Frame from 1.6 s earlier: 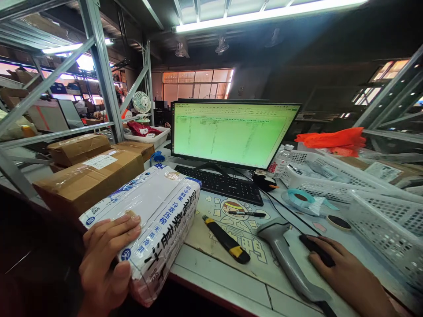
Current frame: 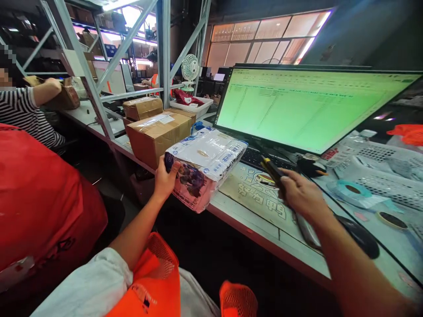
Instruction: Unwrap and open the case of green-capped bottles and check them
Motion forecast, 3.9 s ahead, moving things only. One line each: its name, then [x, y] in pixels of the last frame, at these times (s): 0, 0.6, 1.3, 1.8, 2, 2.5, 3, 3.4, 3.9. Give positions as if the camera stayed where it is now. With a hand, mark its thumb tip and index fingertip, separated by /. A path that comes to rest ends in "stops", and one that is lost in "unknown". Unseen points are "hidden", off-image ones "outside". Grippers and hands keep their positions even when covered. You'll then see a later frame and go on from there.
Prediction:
printed cardboard case of bottles: [204, 166] [203, 176] [203, 175] [203, 177] [203, 177] [207, 172] [217, 167] [209, 168] [224, 169]
black and yellow utility knife: [275, 175] [203, 185] [205, 190] [261, 212] [281, 231] [299, 154] [279, 161] [292, 205] [293, 189]
left hand: [179, 163]/[173, 158] [171, 171]/[180, 159] [176, 170]/[185, 163] [176, 170]/[185, 164] [190, 174]/[190, 159] [188, 158]/[193, 153] [185, 137]/[191, 140] [198, 124]/[195, 121] [222, 146]/[214, 137]
right hand: [278, 175]/[272, 171] [207, 194]/[210, 183] [212, 202]/[211, 183] [268, 232]/[269, 208] [274, 237]/[272, 207] [294, 148]/[288, 154] [279, 152]/[273, 157] [293, 193]/[278, 191] [289, 179]/[279, 165]

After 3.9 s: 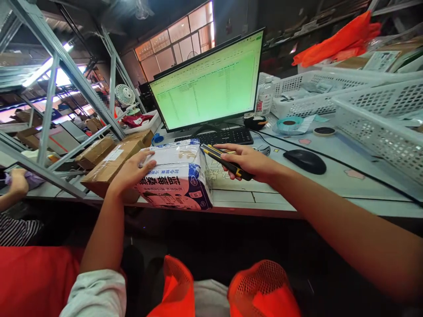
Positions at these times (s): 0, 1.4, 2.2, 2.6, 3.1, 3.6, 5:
printed cardboard case of bottles: [174, 174] [174, 175] [167, 182] [165, 183] [164, 186] [159, 180] [173, 177]
black and yellow utility knife: [226, 162] [228, 202] [142, 153] [133, 163] [132, 168] [224, 160] [212, 153]
left hand: [157, 160]/[154, 152] [154, 159]/[155, 154] [160, 183]/[151, 173] [162, 184]/[155, 174] [160, 186]/[153, 174] [156, 183]/[149, 176] [157, 160]/[159, 160]
right hand: [219, 156]/[211, 146] [220, 192]/[212, 179] [139, 160]/[148, 157] [133, 166]/[140, 166] [136, 170]/[140, 171] [216, 167]/[238, 166] [205, 158]/[203, 152]

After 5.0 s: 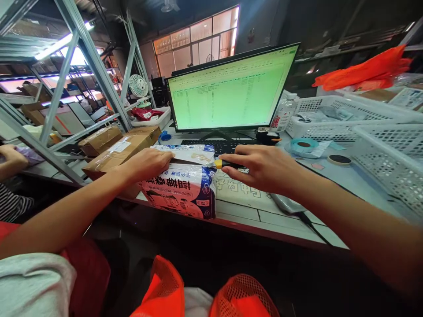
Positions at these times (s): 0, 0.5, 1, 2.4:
black and yellow utility knife: [229, 164] [238, 155] [226, 164] [227, 162]
left hand: [167, 161]/[168, 161] [170, 162]/[170, 160] [182, 162]/[186, 161] [157, 127]/[161, 130]
right hand: [223, 168]/[218, 160] [231, 157]/[226, 153] [220, 167]/[215, 161] [219, 162]/[228, 174]

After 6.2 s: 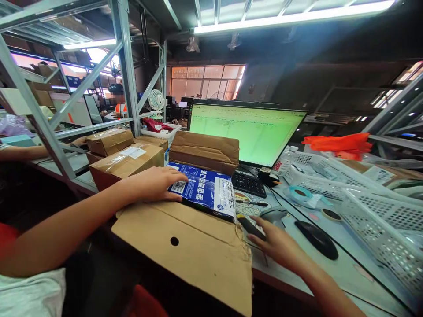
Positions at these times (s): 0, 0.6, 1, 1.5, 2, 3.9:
black and yellow utility knife: [252, 230] [289, 201] [218, 180] [221, 177] [226, 180] hidden
left hand: [182, 199]/[189, 184] [180, 182]/[178, 183] [178, 179]/[177, 183] [175, 174]/[175, 177] [185, 189]/[184, 182] [148, 171]/[142, 164]
right hand: [248, 230]/[247, 215] [282, 202]/[273, 193] [218, 181]/[213, 180] [222, 178]/[219, 172] [224, 188]/[224, 176] [173, 185]/[185, 190]

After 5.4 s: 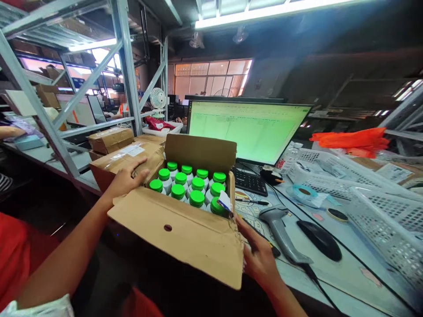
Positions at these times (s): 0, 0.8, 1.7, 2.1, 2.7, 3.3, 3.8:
left hand: [149, 170]/[148, 160] [151, 176]/[158, 180] [153, 217]/[160, 175] [162, 205]/[158, 177] [156, 170]/[153, 174] [154, 174]/[147, 178] [158, 165]/[155, 158]
right hand: [235, 236]/[231, 213] [211, 171]/[213, 161] [208, 161]/[203, 166] [206, 159]/[216, 174] [199, 171]/[207, 170] [197, 168]/[200, 173] [204, 165]/[201, 161]

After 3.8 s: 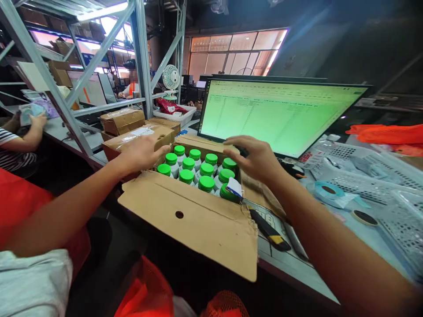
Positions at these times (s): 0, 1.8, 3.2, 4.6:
printed cardboard case of bottles: [197, 187] [186, 180] [174, 168] [174, 168]
green-capped coconut water bottle: [206, 172] hidden outside [229, 256]
right hand: [222, 151]/[219, 147] [240, 168]/[225, 176] outside [241, 292]/[234, 269]

